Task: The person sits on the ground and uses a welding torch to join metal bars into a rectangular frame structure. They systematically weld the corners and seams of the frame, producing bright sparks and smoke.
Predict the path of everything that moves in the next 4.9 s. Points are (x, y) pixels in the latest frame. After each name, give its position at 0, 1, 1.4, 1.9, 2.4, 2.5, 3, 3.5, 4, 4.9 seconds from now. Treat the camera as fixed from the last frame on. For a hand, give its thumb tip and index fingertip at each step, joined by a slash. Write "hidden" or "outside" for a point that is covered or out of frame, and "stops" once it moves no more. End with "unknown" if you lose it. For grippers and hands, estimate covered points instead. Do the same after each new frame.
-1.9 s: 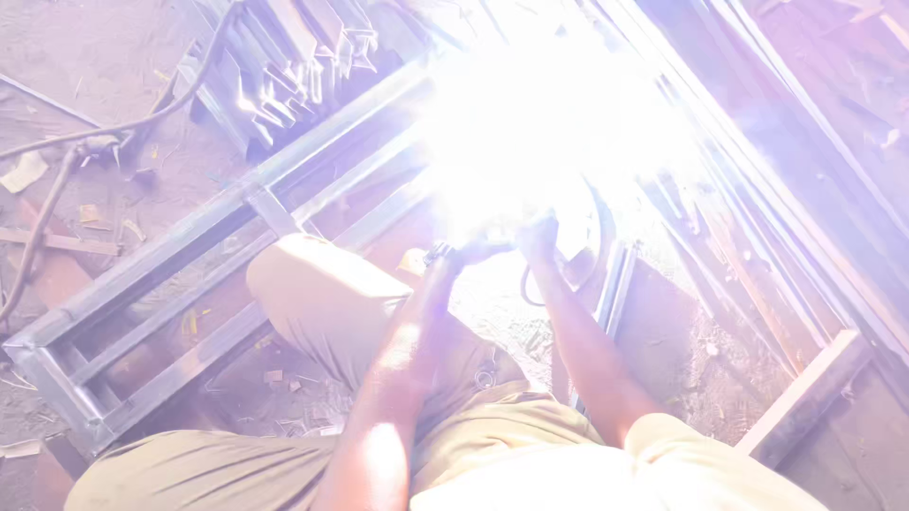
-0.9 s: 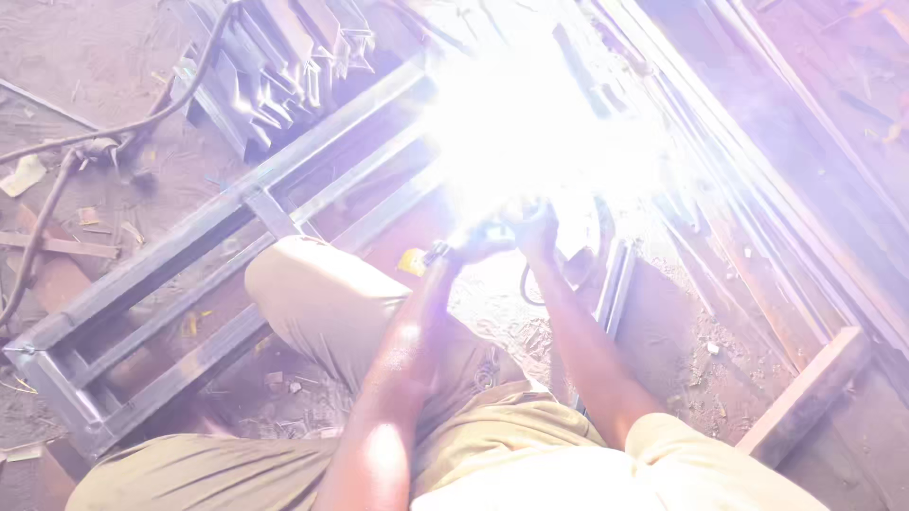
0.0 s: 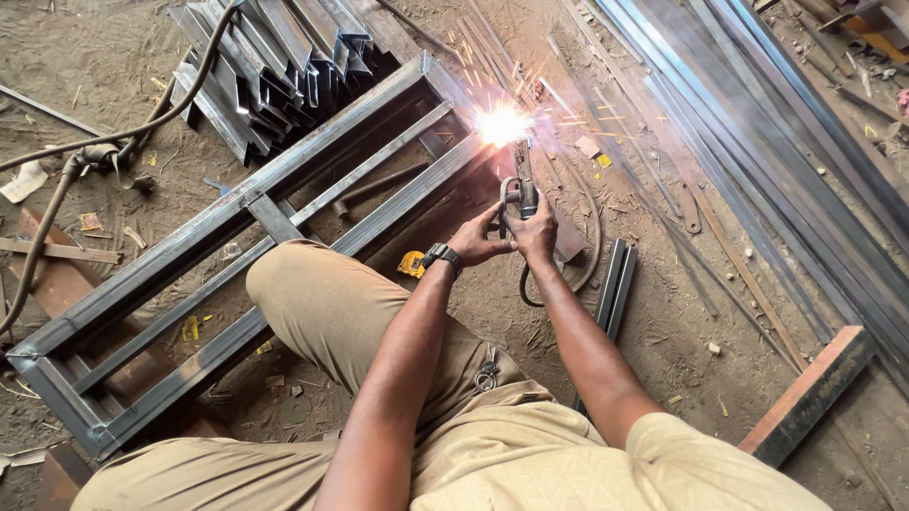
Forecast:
welding electrode holder with cable: (523, 189) (524, 188) (527, 184) (524, 185) (562, 176) (586, 175) outside (186, 192) (220, 184) (227, 184)
left hand: (516, 250)/(502, 198) (516, 247)/(502, 196) (517, 245)/(504, 195) (515, 246)/(502, 195) (542, 233)/(531, 182) (547, 230)/(525, 177) (432, 162)/(383, 80) (249, 245)/(230, 231) (272, 225)/(223, 213) (279, 221)/(228, 211)
right hand: (499, 211)/(537, 190) (501, 209)/(539, 188) (505, 204)/(536, 189) (499, 204)/(537, 190) (534, 194)/(566, 183) (555, 198)/(586, 183) outside (221, 219)/(207, 179) (241, 216)/(246, 182) (250, 218)/(250, 180)

